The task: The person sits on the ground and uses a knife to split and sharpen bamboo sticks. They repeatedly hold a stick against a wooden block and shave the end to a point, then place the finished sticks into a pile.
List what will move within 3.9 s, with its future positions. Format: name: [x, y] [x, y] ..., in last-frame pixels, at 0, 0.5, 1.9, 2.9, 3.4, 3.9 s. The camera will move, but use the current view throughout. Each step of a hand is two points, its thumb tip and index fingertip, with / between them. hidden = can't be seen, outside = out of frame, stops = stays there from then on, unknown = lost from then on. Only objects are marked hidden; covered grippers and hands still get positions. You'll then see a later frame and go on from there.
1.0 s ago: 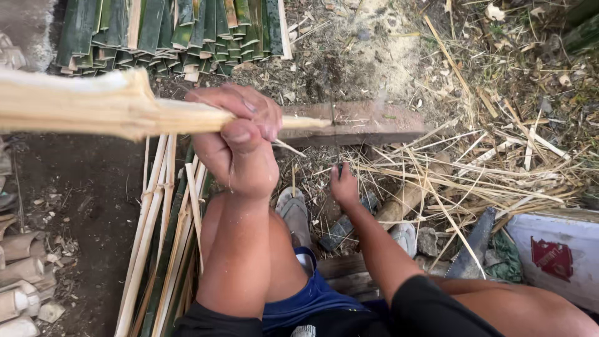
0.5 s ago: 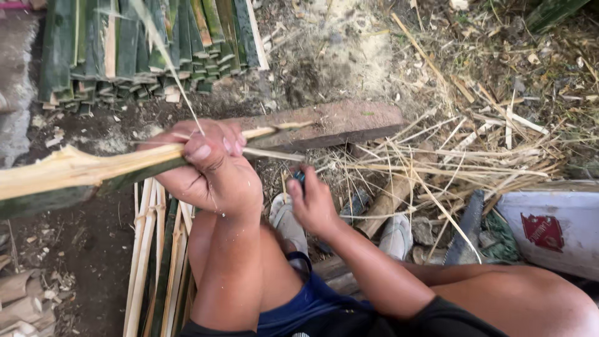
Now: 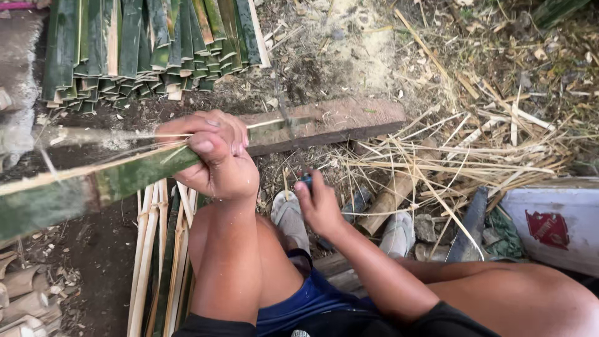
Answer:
knife with dark blue handle: [291, 139] [297, 153] [363, 172] [342, 183] [345, 171] [299, 147]
split green bamboo stick: [145, 168] [150, 177] [182, 48] hidden hidden hidden
split green bamboo stick: hidden hidden hidden [288, 52] [292, 169] [284, 202]
left hand: [203, 135]/[205, 133] [203, 135]/[201, 144] [252, 77]/[236, 72] [272, 6]/[272, 16] [325, 212]/[337, 174] [304, 242]/[307, 183]
right hand: [303, 191]/[308, 182] [296, 177]/[306, 169] [353, 189]/[350, 199] [348, 225]/[354, 212] [347, 248]/[358, 220] [330, 219]/[339, 201]

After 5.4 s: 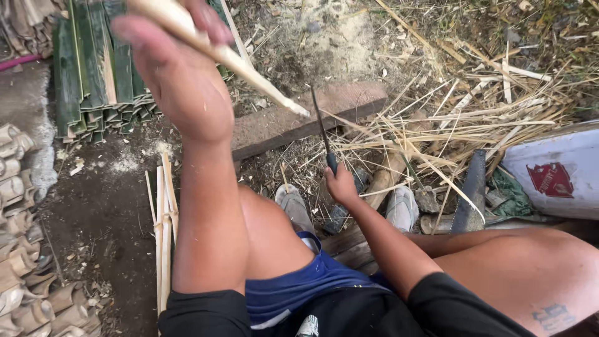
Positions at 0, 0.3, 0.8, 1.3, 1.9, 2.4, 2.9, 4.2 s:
knife with dark blue handle: [324, 136] [321, 138] [256, 152] [293, 116] [292, 122] [289, 112] [288, 114] [303, 141]
split green bamboo stick: [213, 49] [212, 79] [183, 146] [170, 160] [175, 108] [188, 122] [187, 117] [125, 182]
left hand: [125, 42]/[184, 20] [136, 50]/[159, 30] [183, 169]/[196, 135] [178, 185]/[189, 145] [233, 112]/[248, 103] [226, 130]/[236, 116] [214, 125]/[229, 113] [155, 172]/[168, 150]
right hand: [327, 168]/[335, 170] [328, 184]/[338, 186] [296, 212]/[302, 190] [298, 177]/[309, 170] [302, 174]/[311, 173] [297, 165]/[308, 162] [303, 164]/[313, 161] [324, 209]/[330, 192]

